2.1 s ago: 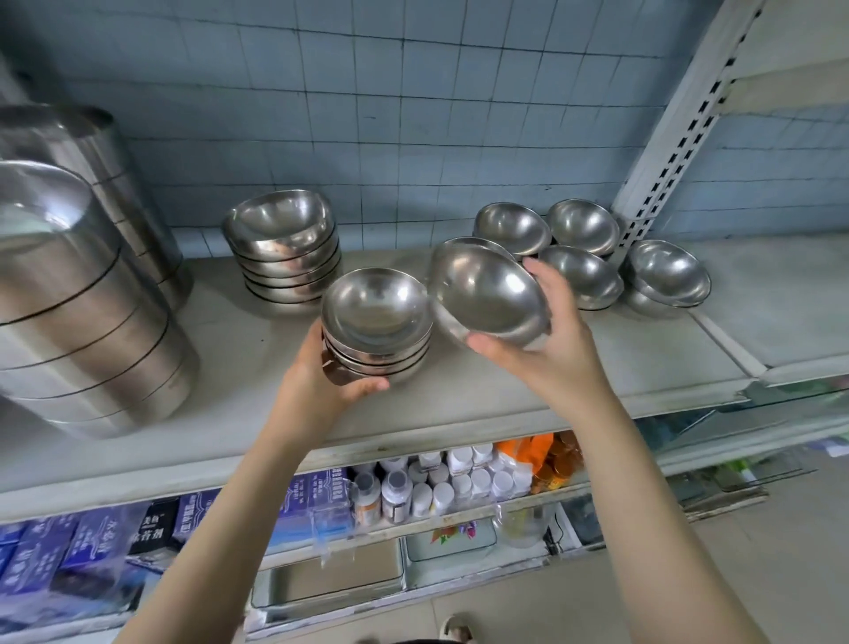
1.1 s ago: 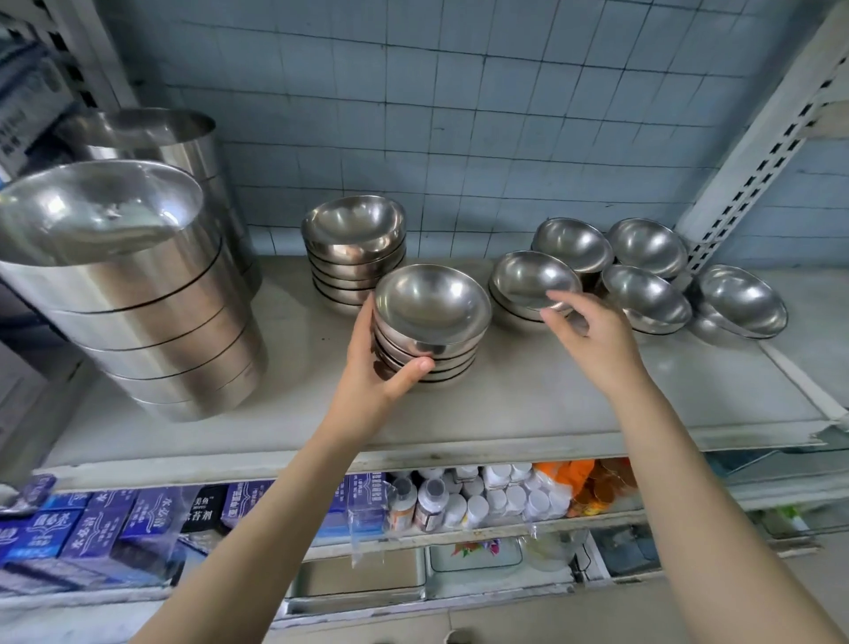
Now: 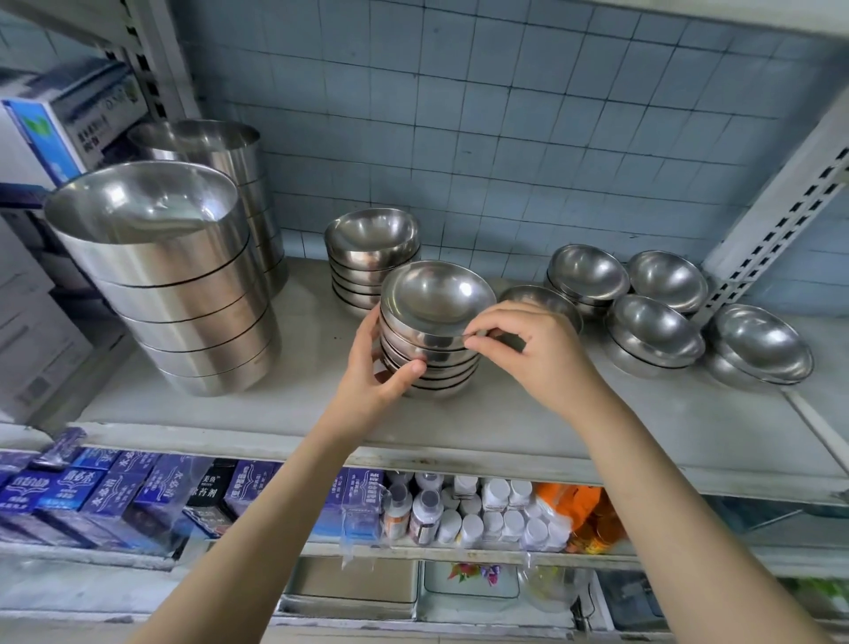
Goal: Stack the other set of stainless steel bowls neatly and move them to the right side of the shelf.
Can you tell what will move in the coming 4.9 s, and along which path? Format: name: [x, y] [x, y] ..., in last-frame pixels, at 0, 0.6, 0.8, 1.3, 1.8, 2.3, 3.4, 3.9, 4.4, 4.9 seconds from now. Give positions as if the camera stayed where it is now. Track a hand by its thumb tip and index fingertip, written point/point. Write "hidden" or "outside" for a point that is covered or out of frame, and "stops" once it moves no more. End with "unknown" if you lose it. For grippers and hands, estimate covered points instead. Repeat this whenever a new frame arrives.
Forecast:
short stack of small steel bowls: [430, 376] [428, 372] [437, 365] [475, 316] [491, 304] stops
small steel bowl: [432, 351] [432, 350] [442, 343] [481, 296] [495, 281] stops
small steel bowl: [436, 303] [439, 303] [451, 296] [492, 260] [502, 246] stops
small steel bowl: [544, 307] [537, 322] [547, 336] [563, 357] [559, 359] [560, 366] [553, 393] [558, 398] [563, 400] [657, 397]
small steel bowl: [655, 331] [655, 331] [655, 331] [655, 331] [655, 331] [651, 324] [539, 352] [520, 362] [544, 387] [624, 383]
small steel bowl: [642, 364] [642, 364] [642, 364] [642, 364] [642, 364] [642, 364] [655, 342] [591, 322] [559, 342] [638, 344]
left hand: [426, 362]/[387, 308] [441, 391]/[406, 329] [455, 384]/[422, 322] [489, 341]/[454, 303] [496, 326]/[448, 305] [544, 417]/[507, 342] [537, 414]/[506, 340] [538, 415]/[499, 344] [560, 403]/[503, 322] [664, 404]/[584, 334]
right hand: [468, 337]/[465, 336] [549, 361]/[546, 358] [565, 374]/[561, 373] [585, 402]/[584, 401] [603, 383]/[597, 369] [659, 365]/[661, 355] [651, 383]/[649, 370] [613, 360]/[611, 357] [592, 379]/[591, 346] [750, 370]/[747, 359]

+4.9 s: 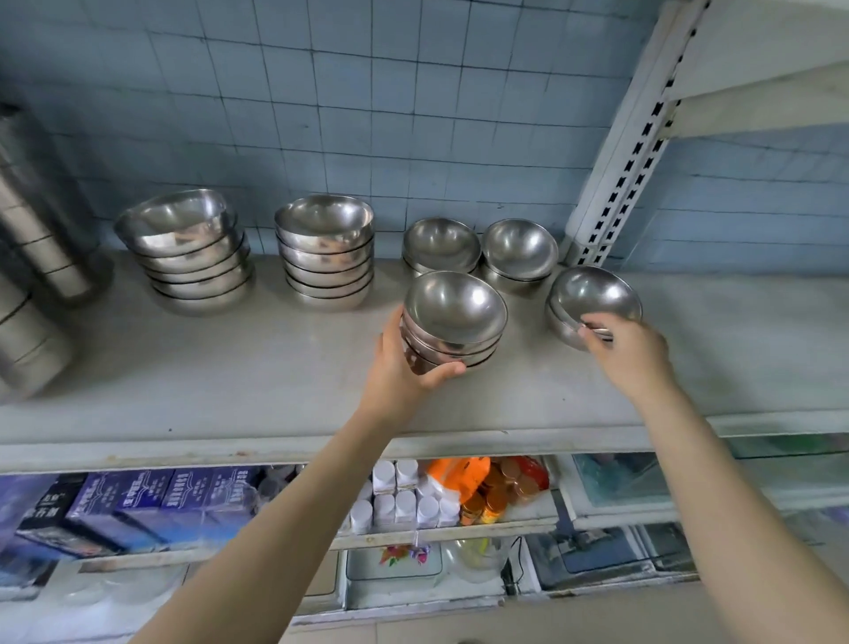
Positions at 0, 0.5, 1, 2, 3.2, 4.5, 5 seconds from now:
small steel bowl: [451, 364] [464, 364] [465, 369] [471, 366] [299, 383] [209, 379] [229, 374]
small steel bowl: [452, 353] [464, 352] [464, 359] [472, 356] [295, 372] [202, 368] [225, 360]
small steel bowl: [455, 312] [460, 312] [461, 348] [470, 345] [295, 361] [202, 357] [220, 347]
small steel bowl: [594, 300] [546, 268] [475, 303] [467, 300] [294, 348] [209, 344] [215, 334]
small steel bowl: [572, 332] [572, 332] [572, 332] [552, 243] [285, 303] [209, 292] [203, 286]
left hand: [473, 370]/[416, 307] [465, 367]/[423, 310] [469, 366]/[425, 313] [470, 365]/[433, 311] [291, 383]/[244, 317] [197, 382]/[173, 304] [197, 304]/[175, 236]
right hand: [583, 329]/[584, 318] [565, 289]/[555, 289] [501, 325]/[482, 314] [572, 281]/[566, 279] [317, 370]/[324, 317] [217, 354]/[249, 294] [325, 288]/[348, 236]

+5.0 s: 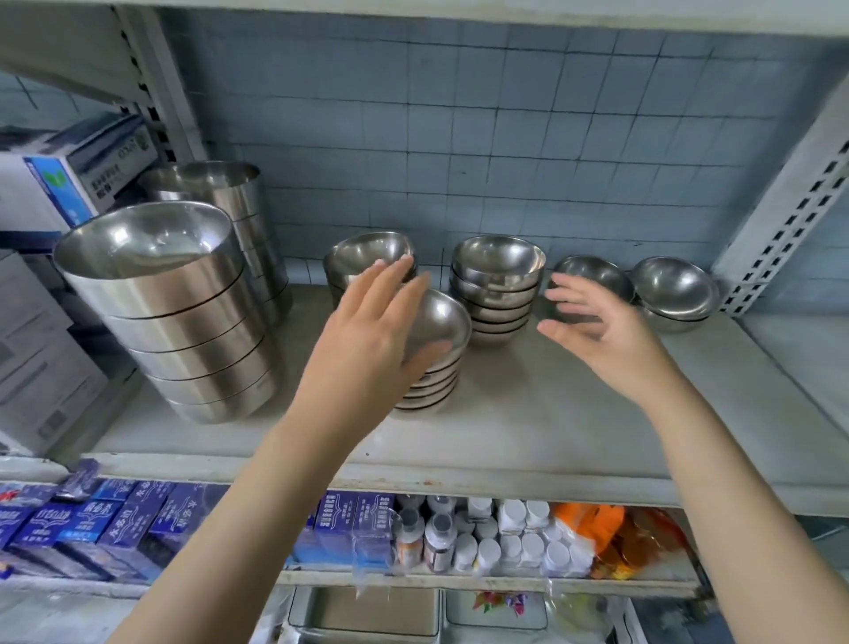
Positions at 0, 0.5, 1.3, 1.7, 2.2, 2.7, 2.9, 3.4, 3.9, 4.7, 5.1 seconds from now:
nested pair of small steel bowls: [674, 293] [675, 290] [672, 374] [621, 369] [562, 365] [563, 370] [573, 398] stops
small steel bowl: [593, 277] [593, 277] [593, 277] [593, 277] [586, 282] [612, 297] [589, 344] [576, 347] [572, 347] [586, 375] [583, 378]
small steel bowl: [592, 309] [592, 309] [592, 309] [592, 309] [592, 309] [592, 309] [592, 309] [592, 309] [601, 290] [594, 332] [593, 333]
left hand: [442, 339]/[416, 277] [641, 328]/[628, 286] [685, 429]/[621, 345] [645, 425]/[579, 330] [579, 421]/[521, 341] [580, 417]/[523, 341] [584, 416]/[536, 334] [597, 396]/[532, 336] [596, 396]/[536, 338] [606, 393]/[534, 336] [596, 400]/[539, 335]
right hand: [538, 326]/[547, 276] [686, 324]/[685, 300] [723, 414]/[713, 410] [680, 404]/[654, 387] [585, 317]/[606, 249] [633, 331]/[619, 259] [609, 386]/[597, 297] [616, 286]/[626, 247] [599, 312]/[606, 265] [622, 397]/[624, 290] [615, 392]/[626, 305]

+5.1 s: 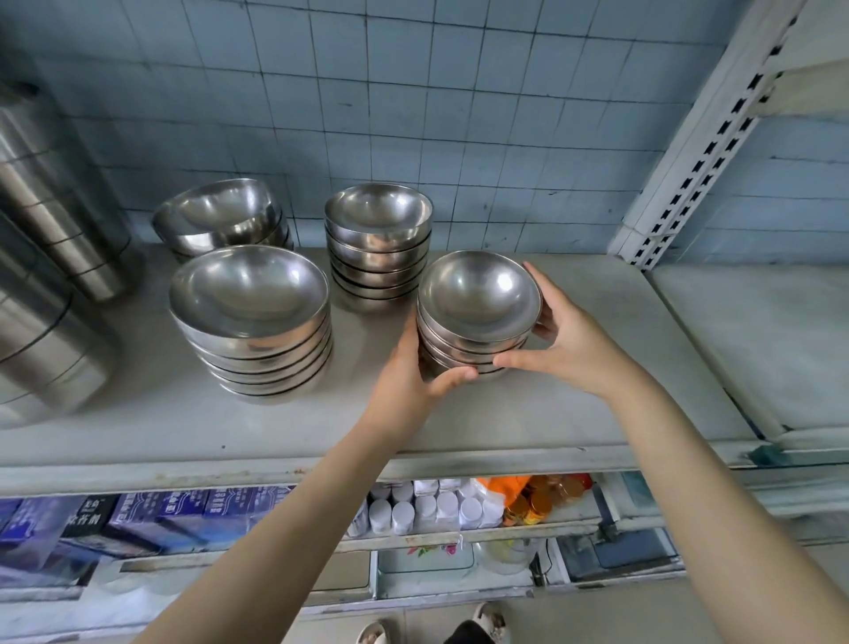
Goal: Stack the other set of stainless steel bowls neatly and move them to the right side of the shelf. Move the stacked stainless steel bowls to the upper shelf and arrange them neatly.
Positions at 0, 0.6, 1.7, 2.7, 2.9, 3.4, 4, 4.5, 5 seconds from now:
nested pair of small steel bowls: [467, 363] [526, 335] [515, 328] stops
small steel bowl: [474, 347] [534, 319] [521, 307] stops
small steel bowl: [479, 297] [543, 274] [532, 272] stops
stack of large steel bowls: [42, 339] [42, 339] [42, 339] outside outside [30, 404] [820, 615] outside outside
left hand: [480, 371]/[429, 300] [539, 347]/[481, 290] outside outside outside outside outside/[659, 527] outside outside
right hand: [493, 365]/[519, 264] [558, 336]/[567, 248] outside outside outside outside/[74, 380] unknown

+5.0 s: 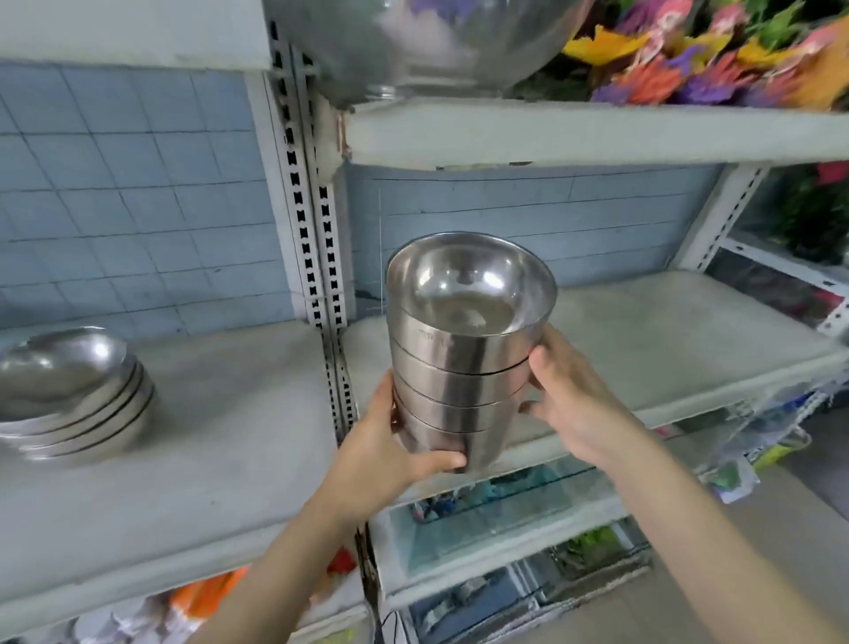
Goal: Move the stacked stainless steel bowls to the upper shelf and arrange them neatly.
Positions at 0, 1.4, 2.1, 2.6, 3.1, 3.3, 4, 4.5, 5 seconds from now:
stack of large steel bowls: [466, 352] [407, 272] [406, 264] [408, 261] stops
left hand: [467, 463]/[417, 374] [419, 336]/[381, 302] [415, 327]/[379, 295] [404, 266]/[366, 230] [413, 256]/[366, 228] [389, 301]/[347, 270] [408, 265]/[384, 270] [200, 463]/[169, 430] unknown
right hand: [522, 351]/[494, 319] [430, 295]/[436, 247] [428, 262]/[422, 226] [427, 229]/[436, 195] [428, 222]/[435, 199] [444, 248]/[457, 209] [426, 220]/[423, 201] [323, 391]/[320, 346] outside

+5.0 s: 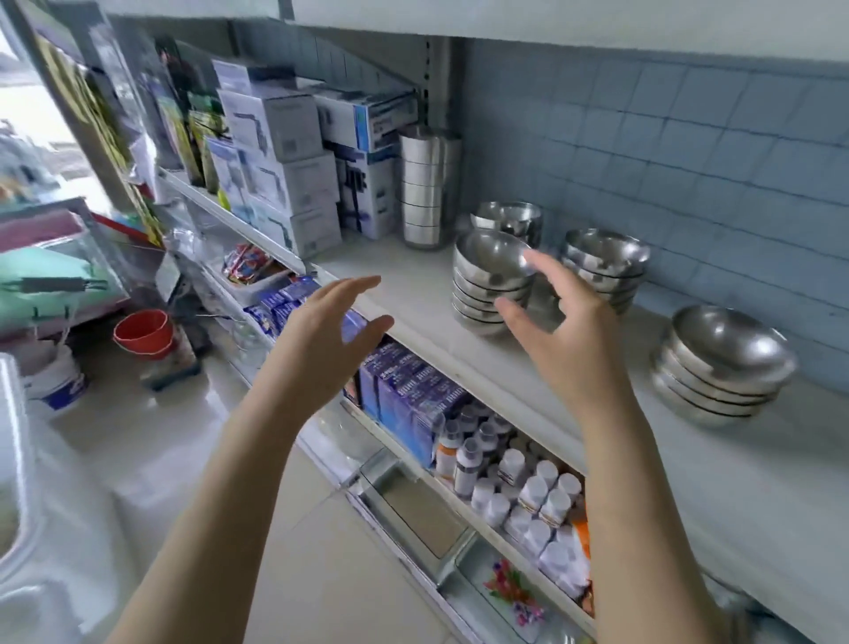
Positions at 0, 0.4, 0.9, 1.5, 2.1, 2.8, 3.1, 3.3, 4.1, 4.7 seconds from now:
stack of large steel bowls: [428, 187] [428, 187] [423, 179] [386, 198] [368, 195] [404, 268] [536, 384] [699, 454] hidden outside
left hand: [387, 322]/[378, 277] [347, 242]/[339, 217] [417, 230]/[406, 195] [370, 263]/[382, 218] [343, 255]/[373, 221] [354, 343]/[413, 268] [443, 449]/[523, 367] [553, 507]/[644, 425] outside outside
right hand: [500, 299]/[519, 251] [415, 177]/[444, 149] [415, 169]/[459, 166] [362, 197]/[407, 175] [343, 166]/[395, 171] [335, 240]/[437, 244] [478, 366]/[604, 362] [678, 439]/[837, 458] unknown

